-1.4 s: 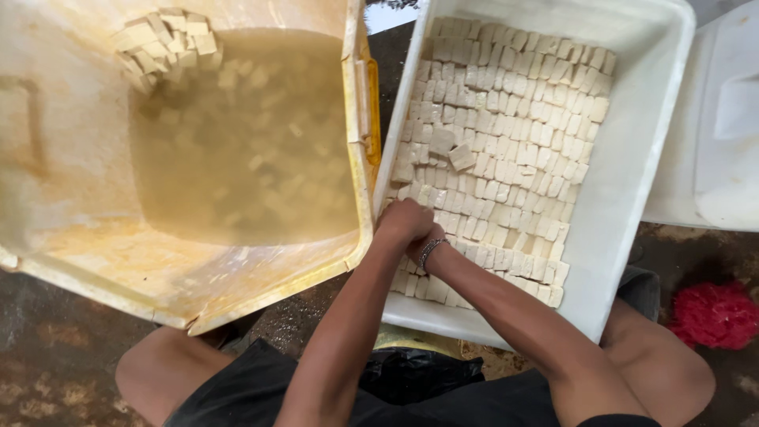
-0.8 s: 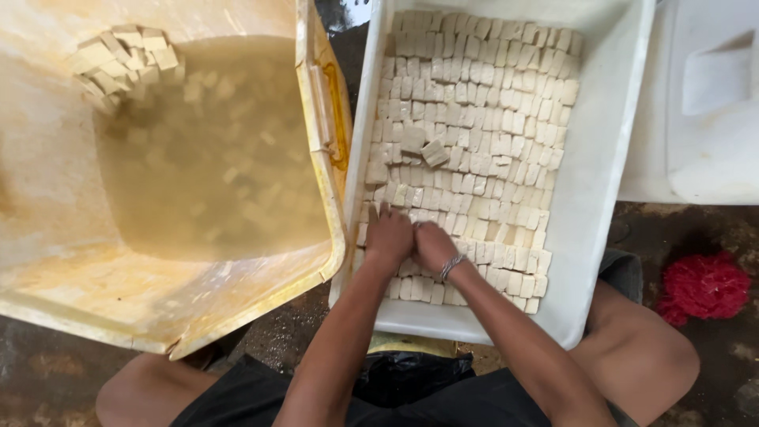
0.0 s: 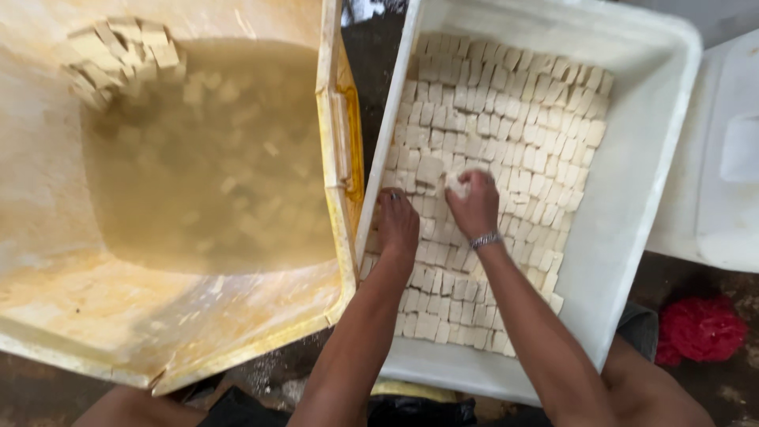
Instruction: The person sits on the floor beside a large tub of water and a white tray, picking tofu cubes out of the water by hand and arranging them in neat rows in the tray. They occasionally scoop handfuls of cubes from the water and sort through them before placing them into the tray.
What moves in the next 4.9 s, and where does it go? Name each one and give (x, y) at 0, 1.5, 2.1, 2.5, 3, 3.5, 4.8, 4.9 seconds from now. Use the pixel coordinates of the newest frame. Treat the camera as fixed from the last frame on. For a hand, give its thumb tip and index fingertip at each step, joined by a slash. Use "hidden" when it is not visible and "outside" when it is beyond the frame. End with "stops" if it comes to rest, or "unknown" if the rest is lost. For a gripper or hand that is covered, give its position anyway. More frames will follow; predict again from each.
small stack of tofu pieces: (457, 181) (466, 264) hidden hidden hidden hidden hidden hidden
left hand: (405, 214)/(394, 197) (423, 248)/(449, 238) (442, 292)/(440, 275) (431, 320)/(430, 306) (390, 294)/(396, 284) (191, 222)/(190, 227) (265, 197)/(276, 215) (269, 199)/(278, 219)
right hand: (442, 186)/(457, 177) (456, 274)/(472, 253) (542, 263)/(527, 240) (524, 263)/(522, 256) (516, 223)/(516, 209) (291, 109)/(300, 91) (334, 160)/(351, 167) (328, 171)/(341, 174)

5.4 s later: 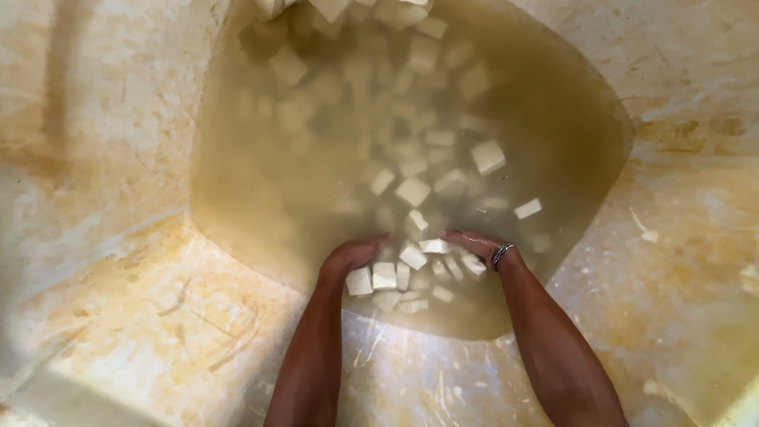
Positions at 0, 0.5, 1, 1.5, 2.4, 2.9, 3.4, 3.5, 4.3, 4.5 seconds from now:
handful of tofu cubes: (409, 270) (409, 286) (427, 296) (415, 288) (740, 393) outside stops
left hand: (394, 230)/(384, 235) (399, 243)/(397, 247) (421, 246)/(425, 260) (412, 232)/(418, 253) outside outside (296, 182)/(289, 189) (293, 191)/(271, 197) (315, 146)/(302, 172) (348, 163)/(344, 181)
right hand: (435, 234)/(441, 231) (418, 242)/(416, 245) (445, 249)/(435, 255) (434, 240)/(410, 245) outside/(758, 321) outside outside (630, 103)/(632, 97) (453, 104)/(490, 97) (453, 124)/(478, 119)

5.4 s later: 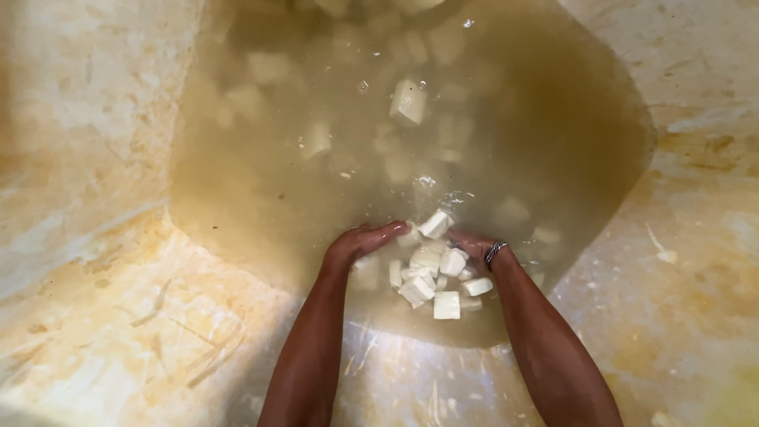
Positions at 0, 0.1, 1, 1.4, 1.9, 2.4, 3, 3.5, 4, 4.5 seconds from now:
handful of tofu cubes: (435, 273) (437, 282) (398, 297) (372, 290) (409, 292) outside outside hidden hidden hidden
left hand: (416, 223)/(405, 222) (413, 228)/(408, 222) (392, 253)/(392, 268) (381, 252)/(370, 265) (459, 254)/(393, 242) outside outside (323, 207)/(286, 199) (330, 198)/(291, 201) (364, 206)/(333, 216)
right hand: (435, 226)/(428, 234) (438, 235)/(432, 242) (424, 251)/(411, 263) (395, 240)/(370, 256) (471, 233)/(419, 238) outside outside (626, 174)/(632, 142) (503, 167)/(541, 129) (526, 167)/(548, 158)

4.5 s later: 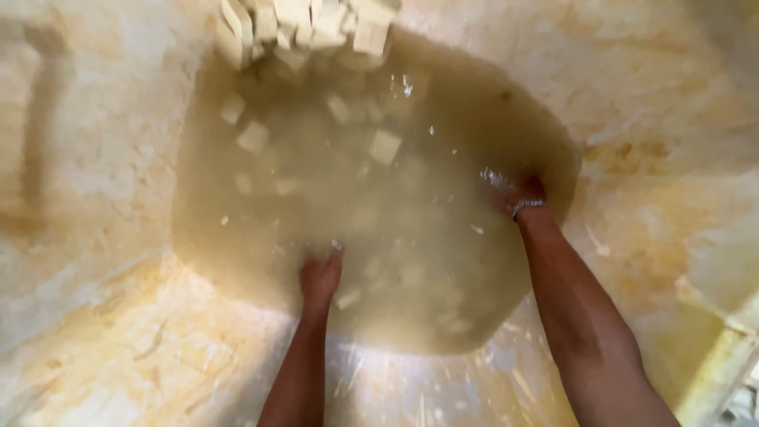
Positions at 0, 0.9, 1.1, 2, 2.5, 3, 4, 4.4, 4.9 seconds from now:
handful of tofu cubes: hidden (450, 295) (440, 309) (400, 336) (319, 323) (747, 383) hidden hidden hidden
left hand: (346, 238)/(320, 251) (412, 264)/(401, 282) (420, 272)/(418, 278) (409, 285)/(397, 312) (359, 271)/(313, 262) outside (247, 234)/(220, 231) (234, 185)/(206, 204) (257, 100)/(243, 106)
right hand: (491, 187)/(511, 177) (439, 271)/(445, 276) (438, 280)/(442, 289) (411, 283)/(392, 302) (377, 256)/(319, 275) outside (712, 137)/(684, 151) (509, 134)/(529, 142) (421, 82)/(443, 76)

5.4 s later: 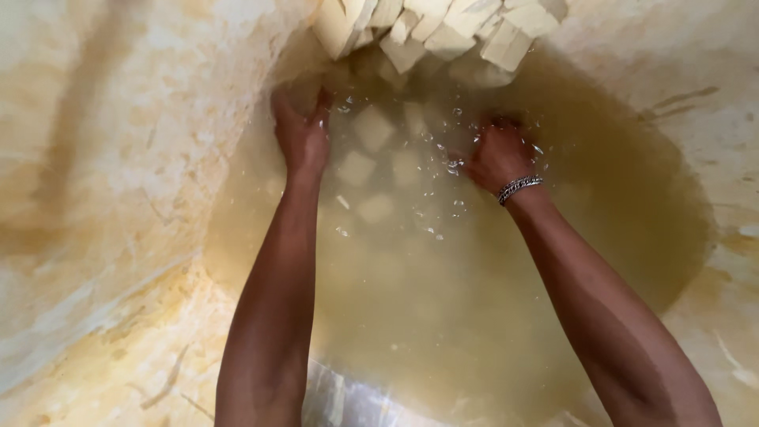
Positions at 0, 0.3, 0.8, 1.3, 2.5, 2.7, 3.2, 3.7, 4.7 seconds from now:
handful of tofu cubes: hidden hidden (440, 253) (458, 308) (419, 364) (418, 380) (442, 419) outside hidden
left hand: (333, 79)/(297, 71) (370, 110)/(351, 110) (416, 184)/(407, 181) (459, 250)/(441, 257) (438, 316)/(432, 353) (446, 335)/(432, 357) outside/(508, 353) outside (311, 219)/(263, 203)
right hand: (444, 152)/(478, 124) (441, 168)/(479, 180) (461, 236)/(460, 235) (479, 286)/(478, 280) (432, 313)/(408, 329) (437, 327)/(404, 340) (536, 339)/(438, 329) outside (576, 211)/(603, 190)

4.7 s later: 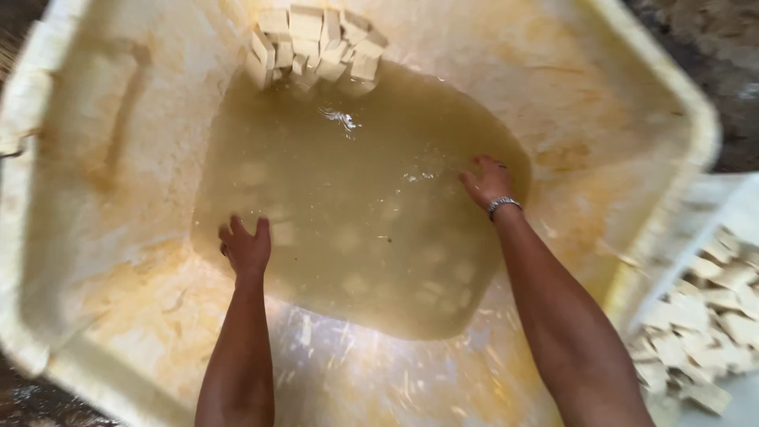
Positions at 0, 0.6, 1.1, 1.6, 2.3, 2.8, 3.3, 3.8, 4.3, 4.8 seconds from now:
handful of tofu cubes: hidden hidden hidden (385, 286) (369, 297) (329, 354) outside outside outside outside
white tofu cube: hidden hidden hidden hidden hidden hidden outside outside outside (641, 424)
left hand: (268, 208)/(232, 206) (297, 213)/(269, 196) (345, 245)/(325, 254) (375, 258)/(372, 261) (369, 265)/(365, 283) (322, 293)/(307, 308) (622, 358)/(571, 304) outside/(561, 403) (520, 422)/(510, 406) (564, 417)/(571, 413)
right hand: (451, 166)/(468, 150) (464, 217)/(479, 219) (438, 273)/(442, 267) (407, 268)/(406, 284) (380, 267)/(368, 291) (344, 290)/(309, 304) (646, 329)/(580, 303) (595, 423)/(555, 396) outside (617, 411)/(621, 391)

